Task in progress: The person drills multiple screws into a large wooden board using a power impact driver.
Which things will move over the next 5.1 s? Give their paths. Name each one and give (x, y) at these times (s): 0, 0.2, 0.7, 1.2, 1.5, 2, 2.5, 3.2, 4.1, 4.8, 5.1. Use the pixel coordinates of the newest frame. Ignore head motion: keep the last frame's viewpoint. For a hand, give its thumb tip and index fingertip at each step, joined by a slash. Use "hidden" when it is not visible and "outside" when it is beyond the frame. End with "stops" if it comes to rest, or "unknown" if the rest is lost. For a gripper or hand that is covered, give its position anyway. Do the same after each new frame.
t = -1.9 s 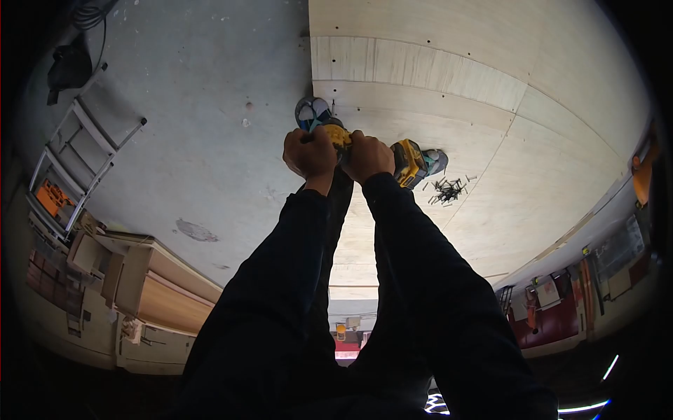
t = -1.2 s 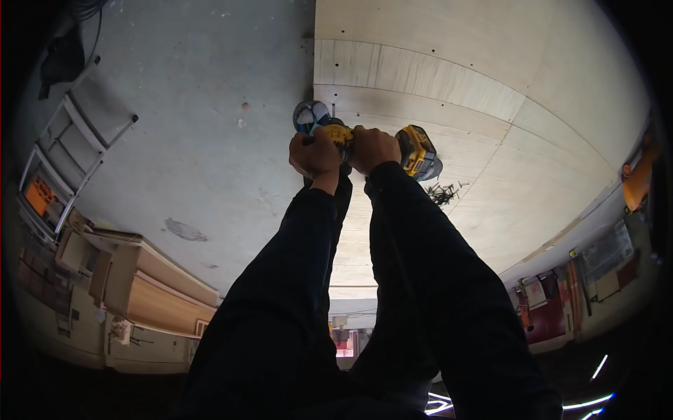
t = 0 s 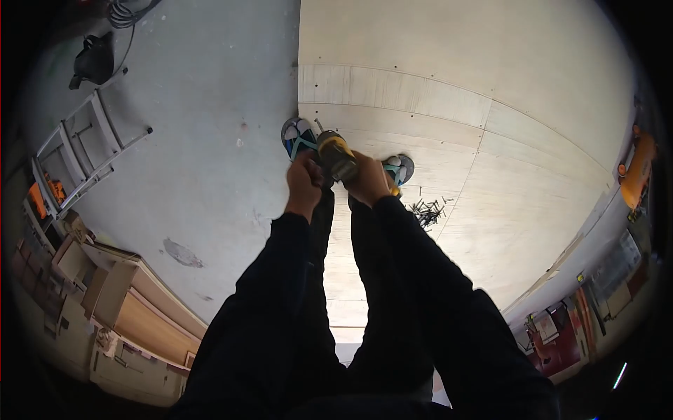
yellow and black impact driver: (338, 157) (376, 184) (427, 222) (449, 227) (445, 226) (453, 233) (447, 250) (457, 221) (451, 192) (419, 145) (417, 144)
handful of black screws: hidden hidden hidden hidden hidden hidden (412, 194) (426, 164) (431, 145) hidden hidden
black screw: hidden hidden hidden hidden hidden hidden hidden hidden (439, 123) (405, 114) (412, 112)
left hand: (309, 155)/(307, 163) (346, 180)/(341, 194) (382, 217)/(376, 235) (417, 217)/(421, 213) (421, 218)/(425, 212) (423, 250)/(413, 254) (415, 160)/(422, 169) (427, 130)/(433, 141) (437, 120)/(438, 132) (406, 114)/(405, 122) (413, 113)/(407, 122)
right hand: (340, 171)/(343, 158) (353, 204)/(356, 189) (406, 239)/(405, 223) (426, 244)/(432, 231) (429, 238)/(434, 228) (435, 250)/(443, 234) (439, 263)/(443, 242) (448, 234)/(451, 216) (445, 195)/(446, 187) (417, 155)/(421, 153) (417, 153)/(420, 152)

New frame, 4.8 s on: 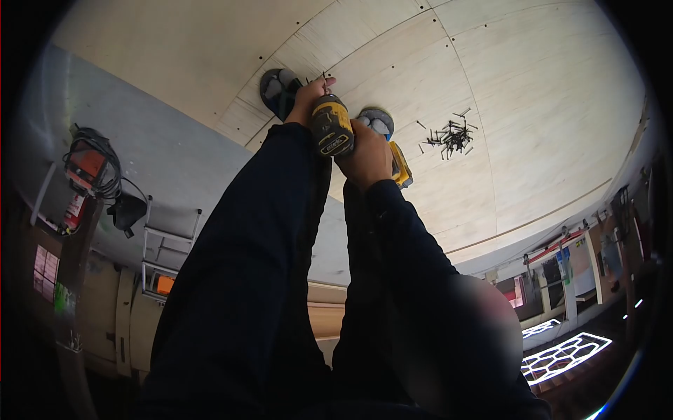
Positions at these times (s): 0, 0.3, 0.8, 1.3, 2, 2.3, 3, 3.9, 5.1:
yellow and black impact driver: (333, 127) (333, 125) (344, 131) (368, 148) (375, 164) (362, 153) (345, 168) (317, 134) (291, 87)
black screw: (324, 76) (322, 73) (330, 66) hidden hidden hidden hidden (308, 68) (293, 48)
left hand: (324, 75)/(336, 79) (323, 75)/(331, 83) (307, 93)/(322, 103) (325, 57)/(330, 66) (349, 104)/(348, 111) (320, 60)/(320, 70) (324, 69)/(322, 81) (312, 70)/(316, 77) (291, 51)/(293, 55)
right hand: (334, 144)/(347, 129) (335, 139)/(347, 126) (355, 146)/(360, 128) (367, 163)/(374, 142) (374, 184)/(381, 158) (358, 169)/(367, 142) (343, 182)/(353, 161) (318, 153)/(332, 138) (292, 107)/(310, 102)

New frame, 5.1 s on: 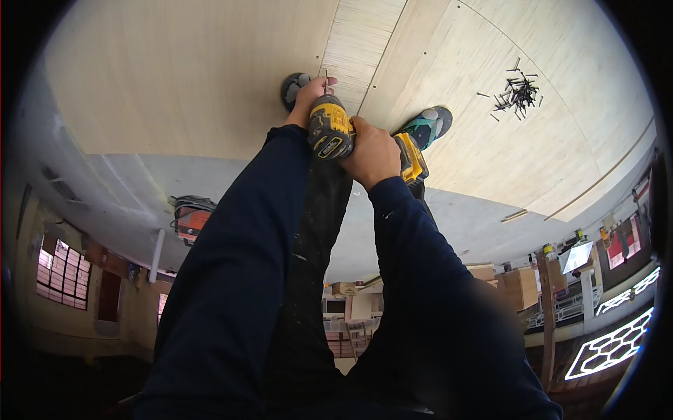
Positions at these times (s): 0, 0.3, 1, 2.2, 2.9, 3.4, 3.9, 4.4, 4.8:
yellow and black impact driver: (331, 129) (335, 131) (335, 123) (326, 103) (334, 111) (435, 185) (462, 218) (494, 227) (480, 232)
handful of black screws: hidden hidden (293, 111) (277, 99) hidden hidden hidden hidden hidden
left hand: (325, 79)/(330, 80) (325, 85)/(328, 84) (288, 91)/(304, 104) (272, 85)/(287, 94) (282, 90)/(298, 97) (416, 204)/(413, 200) (448, 236)/(442, 232) (462, 240)/(451, 234) (435, 237)/(420, 238)
right hand: (340, 147)/(354, 134) (345, 146)/(353, 130) (347, 142)/(359, 126) (350, 110)/(353, 102) (358, 122)/(361, 107) (417, 205)/(424, 186) (444, 237)/(452, 223) (470, 243)/(473, 232) (459, 248)/(467, 230)

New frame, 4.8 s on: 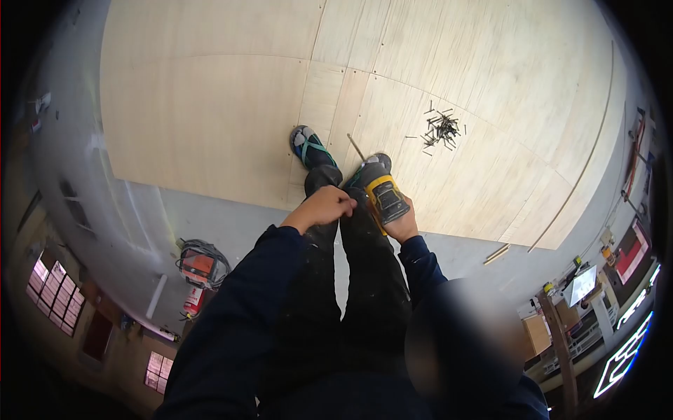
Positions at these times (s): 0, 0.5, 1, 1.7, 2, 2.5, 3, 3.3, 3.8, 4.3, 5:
yellow and black impact driver: (383, 193) (357, 184) (366, 181) (330, 196) (329, 188) (318, 133) (328, 93) (326, 93) (331, 86) (326, 67) (326, 70)
handful of black screws: hidden hidden hidden (274, 154) (263, 147) (275, 104) (305, 85) (302, 87) (312, 86) (310, 65) (310, 67)
black screw: hidden hidden hidden (269, 129) (254, 124) (285, 89) (313, 79) (310, 80) (321, 79) (319, 61) (319, 63)
left hand: (354, 204)/(348, 210) (334, 199)/(335, 198) (329, 199)/(327, 199) (262, 126)/(271, 133) (253, 121)/(262, 129) (284, 90)/(295, 93) (313, 77)/(324, 80) (312, 81)/(322, 83) (325, 84)/(328, 85) (322, 61)/(326, 64) (320, 62)/(326, 65)
right hand: (369, 206)/(374, 194) (348, 195)/(355, 179) (343, 197)/(348, 190) (322, 205)/(323, 184) (319, 197)/(319, 178) (320, 144)/(324, 121) (334, 101)/(340, 88) (334, 101)/(339, 89) (339, 92)/(344, 84) (332, 74)/(339, 67) (334, 76)/(339, 71)

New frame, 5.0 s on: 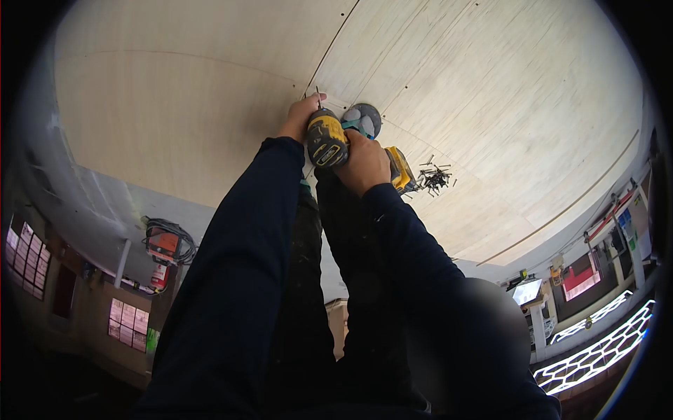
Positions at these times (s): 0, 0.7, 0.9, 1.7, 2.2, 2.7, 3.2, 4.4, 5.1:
yellow and black impact driver: (327, 139) (318, 132) (323, 129) (321, 119) (322, 114) (328, 137) (357, 218) (315, 254) (348, 281)
handful of black screws: (305, 96) (273, 103) (283, 116) (284, 112) (286, 108) hidden hidden hidden (261, 302)
left hand: (319, 95)/(327, 95) (287, 91)/(298, 103) (292, 95)/(300, 114) (289, 102)/(294, 113) (291, 99)/(296, 109) (288, 127)/(293, 143) (339, 192)/(348, 197) (285, 222)/(290, 228) (293, 294)/(289, 299)
right hand: (336, 155)/(344, 143) (333, 149)/(342, 139) (332, 147)/(343, 136) (338, 137)/(346, 120) (342, 126)/(347, 115) (345, 154)/(350, 140) (356, 236)/(368, 201) (285, 275)/(315, 239) (307, 304)/(324, 276)

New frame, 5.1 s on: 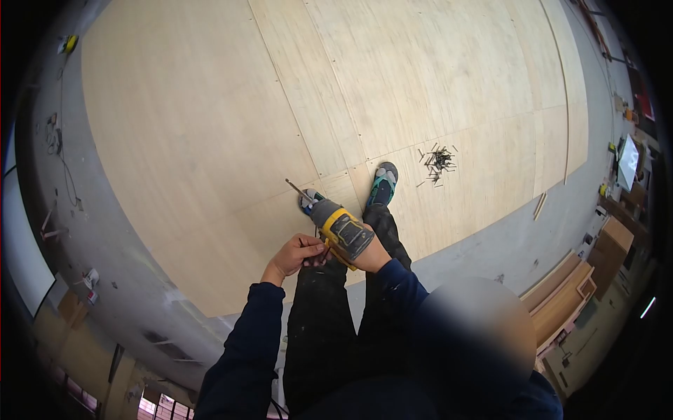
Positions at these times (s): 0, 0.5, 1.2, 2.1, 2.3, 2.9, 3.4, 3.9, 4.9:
yellow and black impact driver: (343, 229) (338, 238) (332, 244) (321, 229) (317, 219) (330, 214) (334, 207) (339, 209) (356, 205)
handful of black screws: (313, 257) (283, 236) (277, 214) hidden hidden (299, 134) (302, 129) (296, 114) (306, 161)
black screw: hidden (281, 211) (262, 190) (298, 147) (304, 141) (332, 134) (336, 127) (335, 110) (403, 139)
left hand: (323, 247)/(327, 253) (287, 219)/(293, 225) (262, 193)/(271, 197) (296, 153)/(305, 152) (304, 145)/(308, 147) (331, 137)/(322, 151) (333, 130)/(329, 144) (322, 112)/(329, 121) (342, 143)/(341, 178)
right hand: (332, 248)/(330, 231) (331, 251)/(332, 233) (333, 250)/(328, 227) (323, 247)/(331, 223) (319, 239)/(329, 218) (332, 243)/(344, 218) (336, 239)/(349, 215) (345, 240)/(360, 213) (359, 242)/(373, 218)

